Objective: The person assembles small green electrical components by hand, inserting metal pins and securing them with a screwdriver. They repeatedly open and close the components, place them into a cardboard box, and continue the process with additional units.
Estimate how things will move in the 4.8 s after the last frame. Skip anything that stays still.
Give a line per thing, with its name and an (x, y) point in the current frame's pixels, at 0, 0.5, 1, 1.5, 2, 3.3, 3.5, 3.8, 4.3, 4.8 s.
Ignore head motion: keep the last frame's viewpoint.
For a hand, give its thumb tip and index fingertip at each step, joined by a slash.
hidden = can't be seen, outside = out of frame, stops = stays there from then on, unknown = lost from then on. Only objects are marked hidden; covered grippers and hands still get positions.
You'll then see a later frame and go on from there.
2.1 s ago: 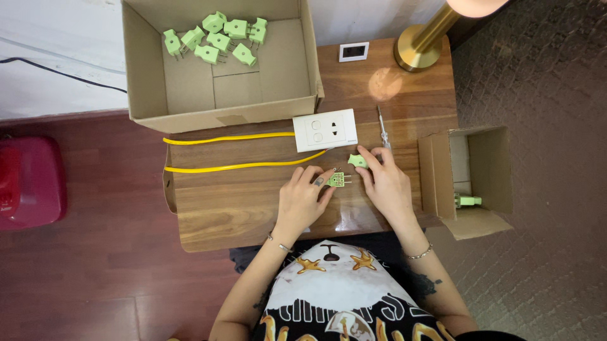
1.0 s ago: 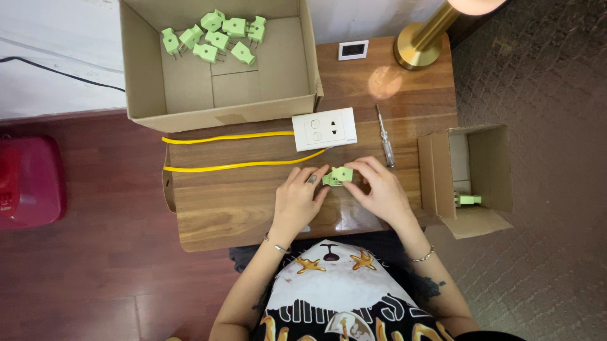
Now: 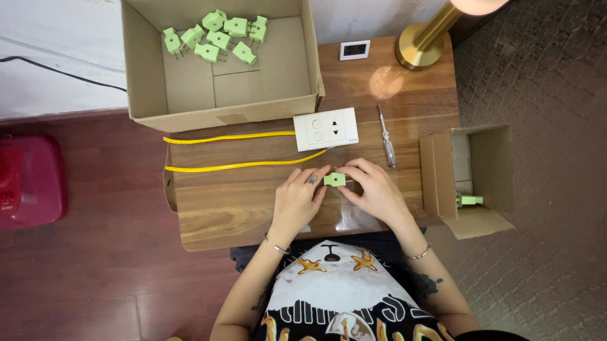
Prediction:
left hand: (323, 190)/(330, 168) (332, 190)/(334, 176) (332, 187)/(330, 183) (332, 187)/(331, 185) (322, 176)/(331, 174) (319, 178)/(317, 175) (319, 180)/(316, 176) (332, 186)/(330, 181) (335, 188)/(332, 179) (334, 192)/(333, 184)
right hand: (341, 191)/(338, 173) (341, 191)/(338, 177) (345, 187)/(346, 182) (345, 186)/(344, 176) (344, 187)/(341, 172) stops

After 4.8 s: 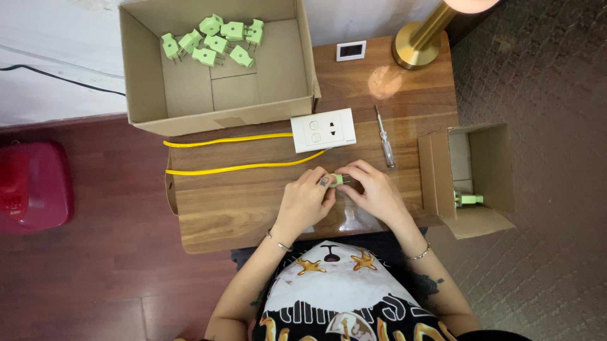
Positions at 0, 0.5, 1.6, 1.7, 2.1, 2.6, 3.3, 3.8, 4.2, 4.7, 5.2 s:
green plug body with metal pins: (337, 180) (336, 180) (327, 166) (326, 165) (328, 166) (329, 169) (329, 170) (330, 170) (331, 171) (330, 168) (330, 165)
left hand: (333, 193)/(332, 184) (323, 190)/(329, 185) (324, 177)/(323, 168) (324, 176)/(323, 168) (326, 176)/(325, 167) (329, 179)/(325, 169) (330, 181)/(329, 170) (329, 182)/(330, 172) (330, 182)/(330, 173) (328, 177)/(328, 169) (328, 175)/(329, 167)
right hand: (340, 188)/(337, 174) (342, 191)/(339, 174) (343, 174)/(340, 167) (342, 173)/(339, 168) (344, 171)/(343, 172) (338, 173)/(339, 173) (335, 174)/(338, 173) (336, 175)/(340, 173) (338, 174)/(341, 173) (354, 162)/(358, 159) (378, 153)/(393, 148)

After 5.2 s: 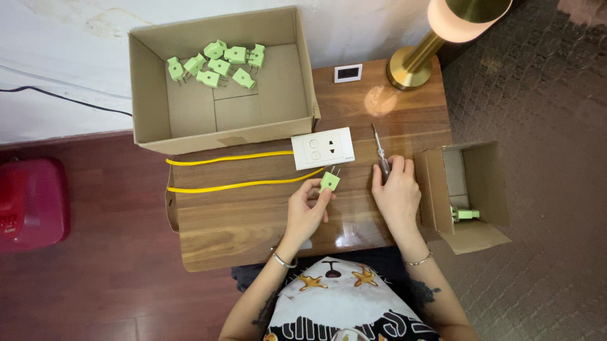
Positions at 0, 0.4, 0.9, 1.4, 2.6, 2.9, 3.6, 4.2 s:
clear-handled tester screwdriver: (381, 153) (381, 163) (359, 192) (354, 195) stops
right hand: (376, 170)/(390, 165) (383, 173)/(390, 171) (368, 205)/(365, 199) (364, 206)/(361, 203) (359, 200)/(358, 193) (356, 201)/(358, 189) (357, 203)/(358, 191) (356, 201)/(363, 199)

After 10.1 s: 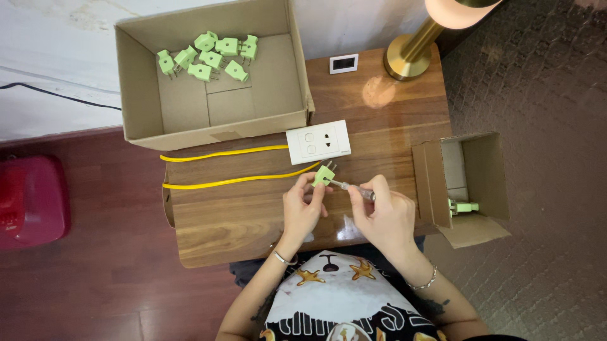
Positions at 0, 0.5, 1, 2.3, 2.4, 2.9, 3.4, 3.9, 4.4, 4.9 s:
green plug body with metal pins: (324, 176) (323, 173) (323, 177) (495, 200) (493, 201) (483, 204) (476, 207) (476, 208) (462, 197) (462, 197)
clear-handled tester screwdriver: (348, 188) (377, 175) (371, 154) (366, 156) stops
left hand: (320, 185)/(322, 176) (321, 181)/(323, 175) (325, 187)/(323, 178) (474, 206)/(479, 200) (473, 200)/(478, 196) (469, 198)/(469, 202) (464, 199)/(466, 198) (464, 198)/(466, 198) (418, 136)/(416, 129) (222, 76)/(236, 66)
right hand: (349, 190)/(364, 192) (380, 179)/(389, 179) (369, 164)/(379, 166) (372, 165)/(380, 162) (374, 165)/(382, 161) (375, 166)/(382, 159) (375, 163)/(381, 154) (376, 163)/(381, 155) (374, 170)/(381, 156) (375, 163)/(378, 156)

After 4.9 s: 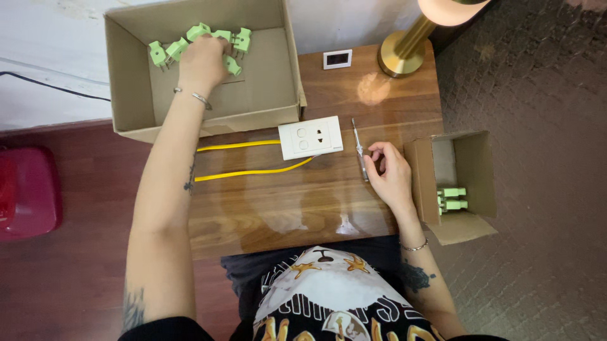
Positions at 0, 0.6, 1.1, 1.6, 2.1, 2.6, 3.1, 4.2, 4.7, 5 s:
clear-handled tester screwdriver: (359, 150) (359, 150) (359, 150) (359, 150) (360, 150) (360, 152) (374, 160) (334, 171) (332, 176) (334, 177)
green two-pin plug: (232, 66) (235, 66) (282, 133) (314, 184) (323, 180) stops
left hand: (216, 67)/(230, 57) (233, 79)/(229, 65) (282, 149)/(281, 124) (316, 198)/(312, 180) (326, 191)/(320, 172) stops
right hand: (368, 158)/(371, 151) (368, 158)/(370, 152) (366, 161)/(370, 152) (363, 164)/(367, 154) (363, 162)/(371, 159) (355, 166)/(369, 170) (372, 162)/(380, 156) (323, 175)/(329, 163) (322, 176)/(326, 173) (324, 178)/(325, 179)

